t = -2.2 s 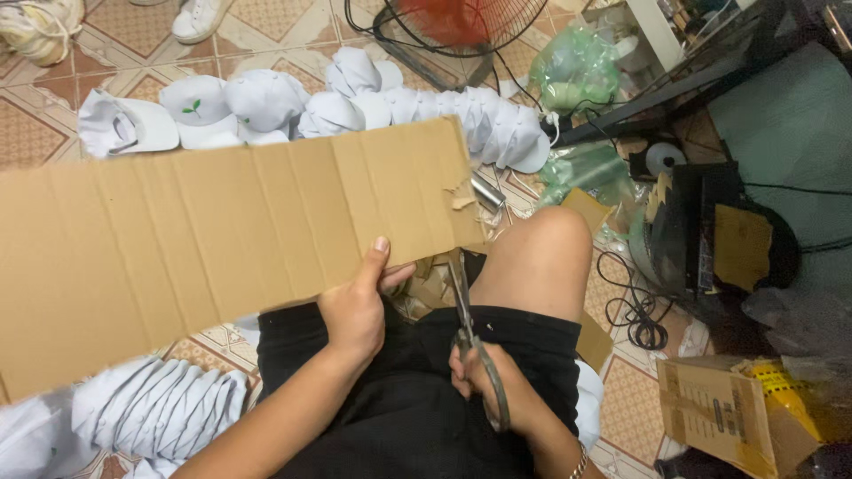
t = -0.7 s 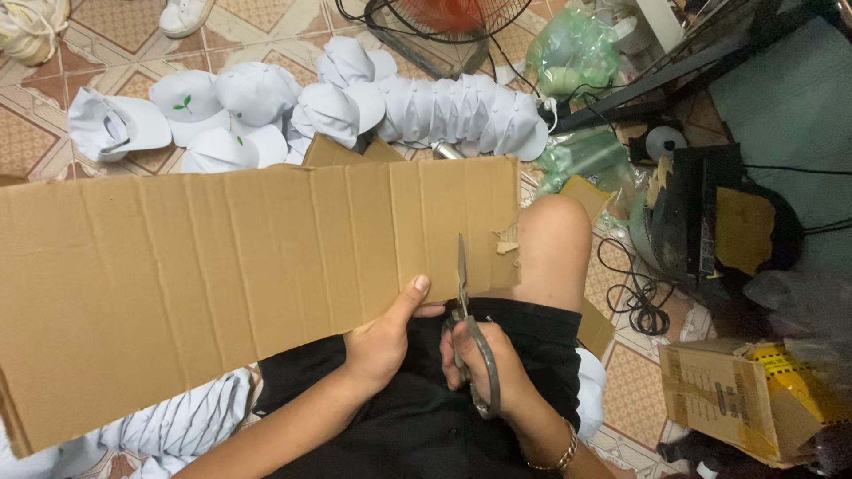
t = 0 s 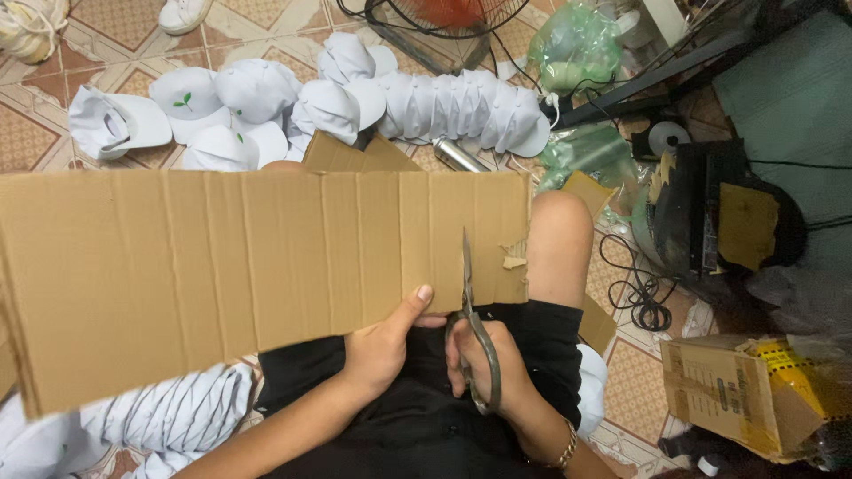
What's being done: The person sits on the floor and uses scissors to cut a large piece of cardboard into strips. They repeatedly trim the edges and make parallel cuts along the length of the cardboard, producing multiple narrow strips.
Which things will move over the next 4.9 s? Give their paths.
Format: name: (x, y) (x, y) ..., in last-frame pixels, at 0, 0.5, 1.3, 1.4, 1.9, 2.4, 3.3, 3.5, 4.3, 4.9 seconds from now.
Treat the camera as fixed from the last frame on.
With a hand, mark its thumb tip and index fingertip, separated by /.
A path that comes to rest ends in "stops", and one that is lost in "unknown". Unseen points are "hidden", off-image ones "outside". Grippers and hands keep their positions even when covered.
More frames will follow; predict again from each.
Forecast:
long brown cardboard sheet: (284, 259) (298, 234) (292, 248) (294, 248) (307, 252) (321, 268) (282, 217) (329, 242) (340, 255) (360, 275)
large metal scissors: (471, 314) (473, 303) (465, 319) (463, 318) (469, 313) (475, 319) (454, 334) (461, 326) (459, 327) (465, 335)
left hand: (423, 292)/(432, 292) (394, 271)/(402, 278) (403, 266)/(418, 279) (402, 267)/(416, 278) (417, 281)/(426, 300) (423, 302)/(431, 314) (388, 237)/(402, 253) (424, 260)/(436, 286) (428, 287)/(433, 307) (435, 313)/(428, 361)
right hand: (461, 320)/(454, 363) (457, 315)/(456, 353) (455, 328)/(455, 366) (451, 330)/(453, 368) (452, 322)/(455, 360) (464, 322)/(455, 361) (448, 355)/(446, 372) (457, 334)/(443, 359) (446, 331)/(440, 368) (460, 330)/(431, 367)

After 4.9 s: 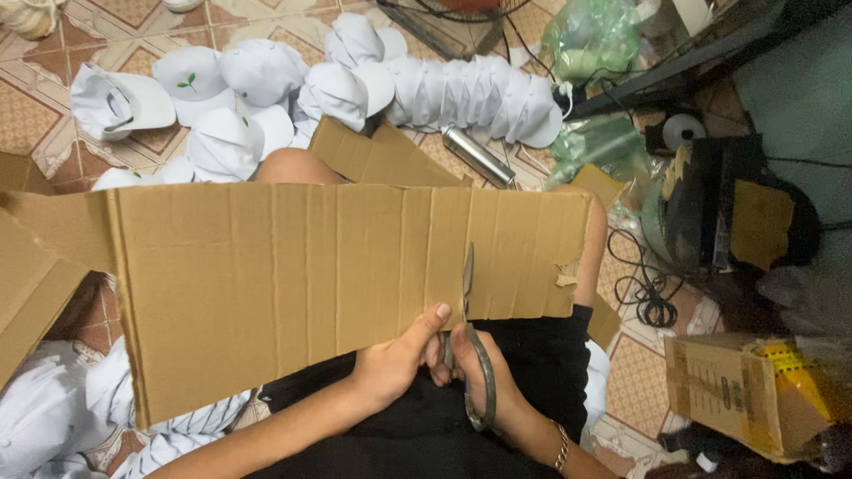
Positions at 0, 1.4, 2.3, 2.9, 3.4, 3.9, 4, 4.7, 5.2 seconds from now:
long brown cardboard sheet: (363, 267) (362, 229) (362, 236) (386, 254) (396, 268) (412, 251) (412, 252) (399, 217) (395, 222)
left hand: (439, 308)/(431, 356) (421, 261)/(429, 284) (418, 267)/(426, 301) (433, 293)/(437, 315) (441, 307)/(433, 358) (392, 302)/(425, 316) (413, 296)/(422, 310) (413, 260)/(418, 282) (416, 263)/(421, 292)
right hand: (464, 325)/(433, 362) (459, 345)/(441, 361) (439, 342)/(450, 375) (448, 337)/(447, 378) (464, 327)/(441, 366) (452, 317)/(452, 361) (452, 321)/(449, 359) (448, 357)/(435, 359) (435, 337)/(442, 373)

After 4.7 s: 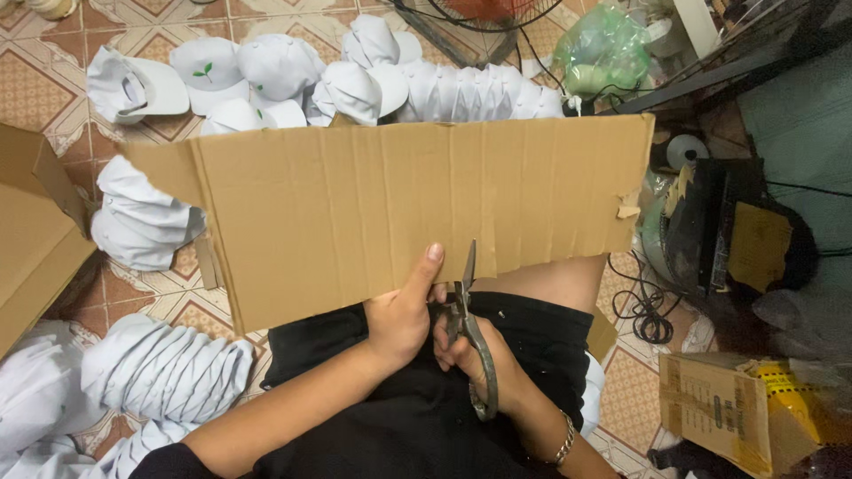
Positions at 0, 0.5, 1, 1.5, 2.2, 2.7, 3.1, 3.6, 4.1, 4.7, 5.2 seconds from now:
long brown cardboard sheet: (423, 206) (419, 212) (442, 220) (442, 236) (449, 244) (423, 179) (458, 206) (470, 222) (472, 228) (483, 241) (514, 232)
large metal scissors: (469, 322) (465, 324) (472, 322) (478, 320) (474, 323) (461, 333) (469, 322) (474, 322) (469, 323) (476, 317) (494, 308)
left hand: (435, 250)/(437, 273) (436, 254)/(439, 282) (451, 268)/(445, 302) (449, 288)/(438, 328) (413, 283)/(439, 304) (410, 227)/(418, 237) (446, 250)/(451, 270) (455, 263)/(447, 300) (452, 271)/(448, 302) (458, 284)/(454, 314) (420, 269)/(427, 280)
right hand: (464, 347)/(446, 350) (447, 329)/(450, 367) (454, 323)/(446, 362) (478, 322)/(438, 349) (456, 322)/(449, 361) (446, 356)/(439, 363) (466, 334)/(442, 355) (462, 325)/(441, 347) (456, 327)/(441, 356) (460, 316)/(441, 343) (472, 310)/(466, 347)

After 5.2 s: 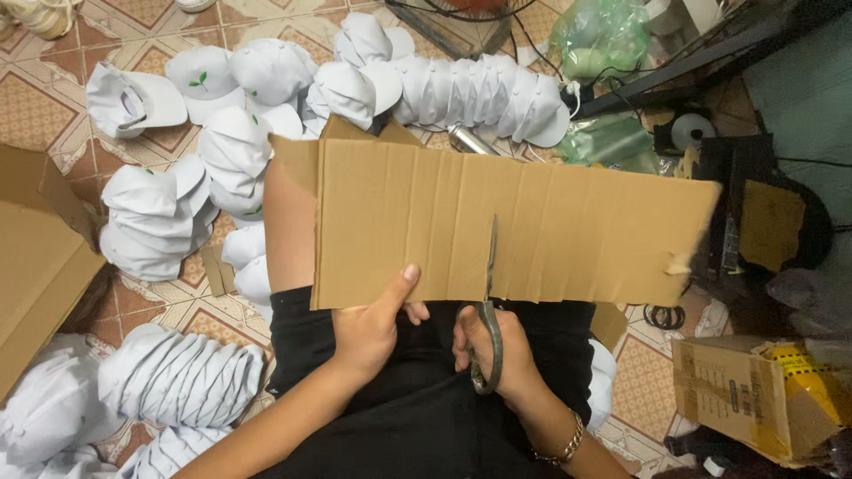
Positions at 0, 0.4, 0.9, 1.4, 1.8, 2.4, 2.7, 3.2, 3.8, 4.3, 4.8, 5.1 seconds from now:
long brown cardboard sheet: (499, 229) (474, 187) (475, 201) (491, 219) (489, 223) (501, 238) (490, 232) (470, 164) (499, 188) (509, 188) (490, 191) (515, 205)
large metal scissors: (487, 306) (467, 325) (470, 319) (471, 318) (472, 320) (479, 314) (473, 306) (455, 325) (464, 311) (465, 309) (465, 310) (478, 322)
left hand: (408, 271)/(416, 282) (405, 245)/(414, 254) (411, 263)/(422, 276) (418, 284)/(426, 298) (424, 283)/(432, 301) (430, 295)/(437, 315) (427, 282)/(435, 298) (401, 226)/(419, 246) (426, 246)/(439, 293) (432, 247)/(454, 290) (383, 249)/(391, 227) (402, 261)/(391, 227)
right hand: (465, 309)/(462, 347) (454, 339)/(444, 352) (455, 327)/(456, 362) (457, 325)/(447, 359) (460, 326)/(453, 367) (461, 313)/(458, 359) (457, 305)/(457, 349) (436, 352)/(437, 353) (450, 321)/(442, 342) (448, 320)/(443, 345) (443, 318)/(458, 355) (457, 329)/(479, 360)

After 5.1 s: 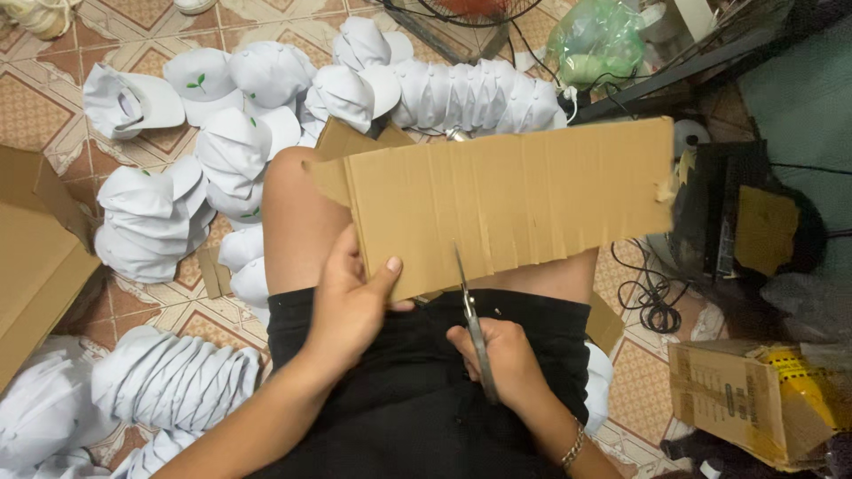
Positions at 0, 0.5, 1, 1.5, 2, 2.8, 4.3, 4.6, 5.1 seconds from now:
long brown cardboard sheet: (509, 204) (545, 220) (549, 209) (513, 227) (538, 238) (556, 182) (563, 224) (556, 224) (572, 242)
left hand: (395, 261)/(385, 226) (440, 271)/(425, 233) (430, 275)/(411, 237) (430, 282)/(417, 241) (434, 291)/(421, 246) (445, 211)/(446, 201) (450, 257)/(450, 237) (445, 252)/(447, 237) (450, 272)/(452, 249)
right hand: (452, 328)/(473, 359) (474, 314)/(474, 355) (483, 322)/(469, 356) (478, 331)/(469, 362) (464, 318)/(467, 361) (474, 329)/(461, 350) (465, 326)/(463, 367) stops

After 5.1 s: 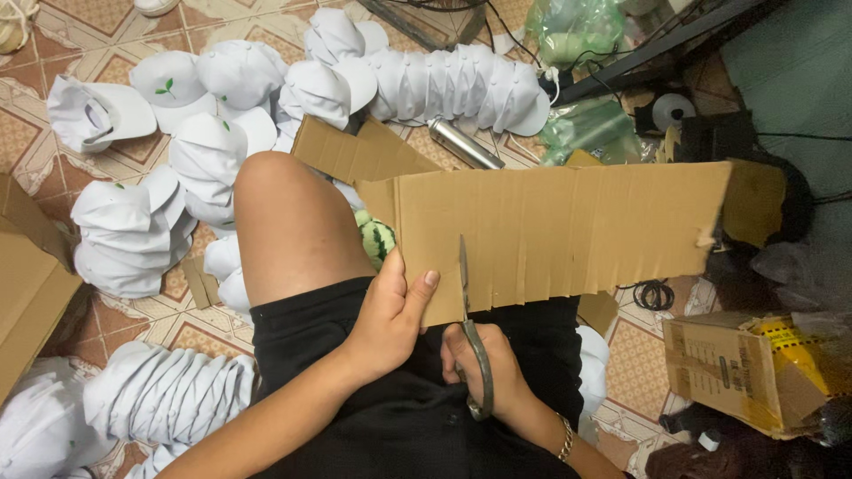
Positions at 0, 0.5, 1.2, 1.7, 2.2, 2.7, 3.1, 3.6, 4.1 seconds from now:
long brown cardboard sheet: (556, 233) (569, 242) (473, 157) (526, 191) (548, 209) (548, 216) (549, 226) (501, 230) (438, 103)
large metal scissors: (467, 323) (473, 303) (468, 315) (459, 316) (468, 310) (461, 311) (458, 310) (484, 364) (612, 350)
left hand: (435, 271)/(436, 247) (433, 227)/(440, 248) (414, 182)/(422, 197) (430, 206)/(423, 234) (443, 219)/(437, 244) (442, 229)/(431, 254) (439, 245)/(431, 270) (466, 238)/(468, 224) (400, 201)/(396, 168)
right hand: (451, 325)/(452, 365) (457, 294)/(459, 345) (462, 313)/(452, 354) (441, 320)/(448, 356) (461, 304)/(451, 352) (447, 309)/(449, 361) (439, 309)/(449, 359) (471, 386)/(518, 408) (598, 381)/(612, 364)

